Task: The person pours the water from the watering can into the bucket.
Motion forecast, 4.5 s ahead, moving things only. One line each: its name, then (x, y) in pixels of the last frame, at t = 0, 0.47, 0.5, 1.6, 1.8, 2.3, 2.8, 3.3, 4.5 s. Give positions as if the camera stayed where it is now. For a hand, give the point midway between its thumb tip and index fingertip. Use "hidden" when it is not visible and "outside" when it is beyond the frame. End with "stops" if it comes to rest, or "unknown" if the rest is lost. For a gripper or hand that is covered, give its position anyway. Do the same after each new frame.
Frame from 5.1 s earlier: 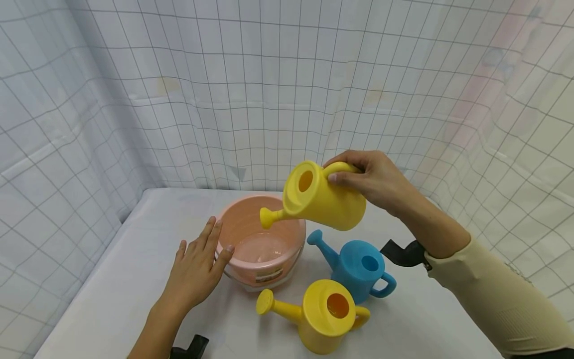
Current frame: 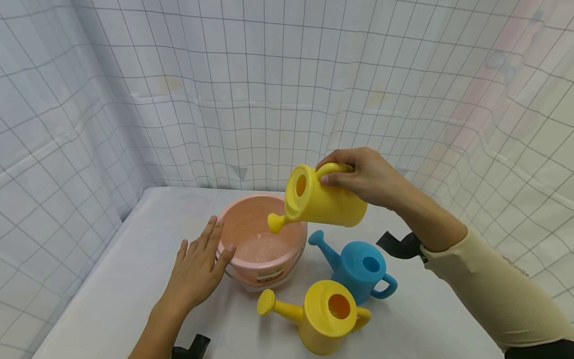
right hand: (310, 176) (306, 178) (306, 178) (304, 180) (305, 180) (306, 180) (307, 179) (306, 179) (324, 178)

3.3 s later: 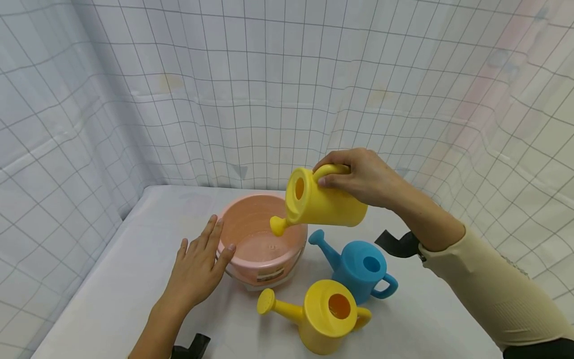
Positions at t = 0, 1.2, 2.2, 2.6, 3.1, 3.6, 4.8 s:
yellow watering can: (325, 198) (332, 198) (346, 195) (349, 193) (351, 193) (355, 194) (367, 204)
right hand: (307, 179) (325, 177) (353, 176) (359, 175) (366, 178) (371, 182) (385, 197)

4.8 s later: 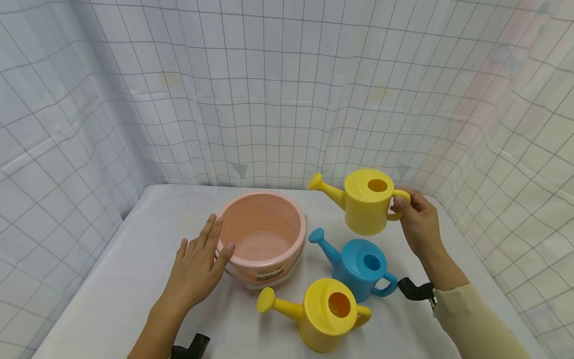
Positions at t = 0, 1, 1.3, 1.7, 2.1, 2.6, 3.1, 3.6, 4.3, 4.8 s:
yellow watering can: (367, 202) (369, 210) (368, 214) (365, 219) (364, 222) (363, 224) (361, 225) stops
right hand: (384, 196) (385, 207) (382, 211) (378, 216) (376, 222) (375, 226) (373, 228) (373, 231) (372, 233) (371, 236)

